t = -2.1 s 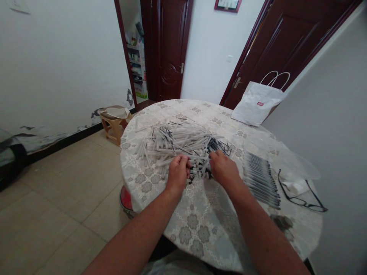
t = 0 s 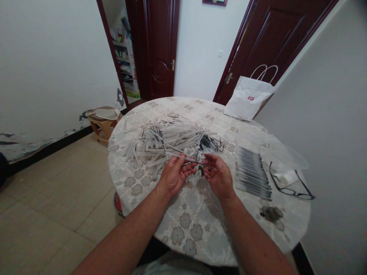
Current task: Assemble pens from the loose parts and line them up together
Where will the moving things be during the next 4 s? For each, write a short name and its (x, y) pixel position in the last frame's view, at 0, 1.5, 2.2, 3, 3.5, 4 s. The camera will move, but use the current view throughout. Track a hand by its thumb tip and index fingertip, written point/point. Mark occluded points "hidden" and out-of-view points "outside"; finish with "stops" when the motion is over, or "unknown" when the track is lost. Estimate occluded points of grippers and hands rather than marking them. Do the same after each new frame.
left hand: (186, 157)/(184, 157) (182, 155)/(181, 155) (184, 156)/(183, 156) (188, 158)/(185, 157) (191, 159)/(189, 158) (192, 161)/(192, 160)
right hand: (216, 161)/(207, 156) (204, 177)/(201, 172) (206, 166)/(203, 166) (201, 165)/(200, 163) (202, 165)/(201, 163) (206, 164)/(203, 173)

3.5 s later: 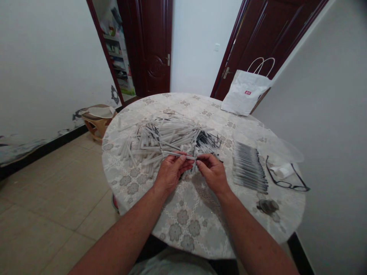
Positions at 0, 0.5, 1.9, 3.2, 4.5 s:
translucent pen barrel: (181, 156) (184, 157) (184, 157) (218, 146) (194, 151)
left hand: (186, 156)/(185, 155) (188, 158)/(188, 157) (188, 158)/(187, 157) (185, 149)/(184, 145) (183, 144)/(182, 143)
right hand: (198, 162)/(198, 159) (202, 160)/(199, 169) (201, 161)/(199, 170) (216, 154)/(213, 153) (200, 163)/(196, 157)

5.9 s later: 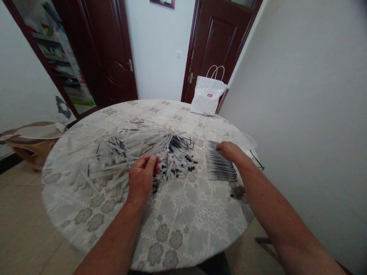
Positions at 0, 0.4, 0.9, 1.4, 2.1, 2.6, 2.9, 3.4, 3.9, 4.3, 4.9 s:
translucent pen barrel: hidden hidden hidden hidden hidden hidden hidden (133, 183) (132, 187) (129, 166) (141, 157)
thin black pen refill: hidden hidden hidden hidden (176, 151) (180, 160) (180, 161) (189, 158) (185, 159) (173, 164) (168, 168)
left hand: (156, 157)/(157, 160) (152, 157)/(155, 159) (150, 156)/(153, 160) (143, 156)/(146, 157) (144, 156)/(147, 158) (177, 174)/(179, 171) (176, 175)/(179, 175) (133, 188)/(133, 184) (130, 198)/(132, 194) (137, 167)/(137, 168) (146, 157)/(145, 158)
right hand: (220, 151)/(217, 151) (218, 153)/(215, 152) (219, 153)/(216, 153) (176, 167)/(171, 166) (178, 156)/(175, 156) (180, 160)/(181, 159) (177, 168)/(177, 167) (186, 161)/(184, 167) (180, 168)/(179, 160) (175, 175)/(172, 179) (174, 176)/(175, 178)

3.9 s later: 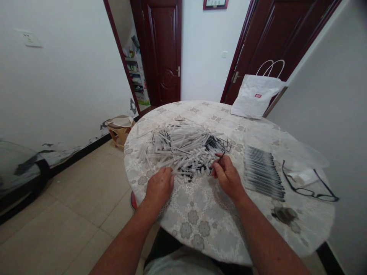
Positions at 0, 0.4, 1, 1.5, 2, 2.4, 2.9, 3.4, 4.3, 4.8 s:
translucent pen barrel: (173, 170) (175, 151) (184, 146) (195, 153) (194, 153) (191, 151) (188, 150) (188, 151) (192, 154) (192, 155)
thin black pen refill: (221, 157) (209, 158) (202, 162) (209, 161) hidden hidden hidden hidden hidden hidden
left hand: (171, 177)/(172, 174) (181, 153)/(181, 154) (188, 147)/(186, 148) (201, 156)/(199, 156) (194, 153)/(194, 153) (191, 151)/(190, 151) (189, 150)/(187, 150) (189, 150)/(187, 150) (200, 157)/(196, 156) (202, 157)/(198, 156)
right hand: (215, 164)/(214, 156) (209, 169)/(206, 172) (208, 171)/(208, 173) (214, 167)/(209, 160) (225, 158)/(222, 159) (217, 173)/(215, 171) (202, 176)/(198, 172) (193, 182)/(192, 182) (212, 161)/(212, 159) (211, 162)/(211, 161)

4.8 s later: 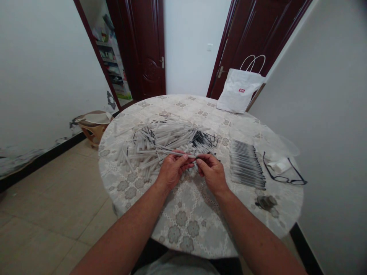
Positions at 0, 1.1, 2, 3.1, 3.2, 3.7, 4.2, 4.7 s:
translucent pen barrel: (179, 154) (179, 154) (180, 156) (179, 156) (179, 155) (183, 157) (191, 156) (196, 150)
left hand: (189, 156)/(185, 155) (190, 157)/(187, 157) (192, 159)/(189, 159) (192, 159)/(190, 160) (192, 159)/(190, 160) (191, 159)/(189, 158) (189, 163)/(187, 166) (184, 181)/(182, 180)
right hand: (198, 160)/(199, 158) (199, 161)/(198, 160) (200, 162)/(200, 163) (203, 161)/(200, 168) (201, 162)/(199, 164) (199, 164)/(198, 168) (202, 163)/(199, 161) (209, 159)/(205, 156)

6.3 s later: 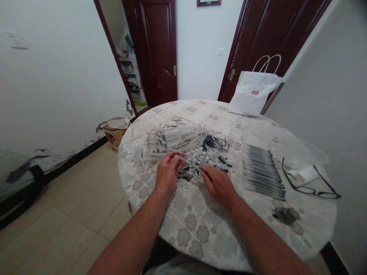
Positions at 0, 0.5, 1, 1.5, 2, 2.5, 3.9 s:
translucent pen barrel: (192, 163) (191, 163) (239, 161) (259, 151) (260, 149) stops
thin black pen refill: hidden hidden (186, 173) (187, 175) (185, 173) (179, 170) (177, 164)
left hand: (180, 155)/(180, 154) (184, 156)/(184, 155) (193, 171)/(194, 169) (192, 174)/(193, 173) (190, 172)/(189, 172) (184, 168)/(185, 167) (181, 164)/(182, 159)
right hand: (203, 174)/(198, 168) (204, 171)/(200, 172) (240, 162)/(237, 162) (261, 159)/(256, 159) (267, 159)/(257, 157) (210, 165)/(206, 161) (196, 159)/(196, 159)

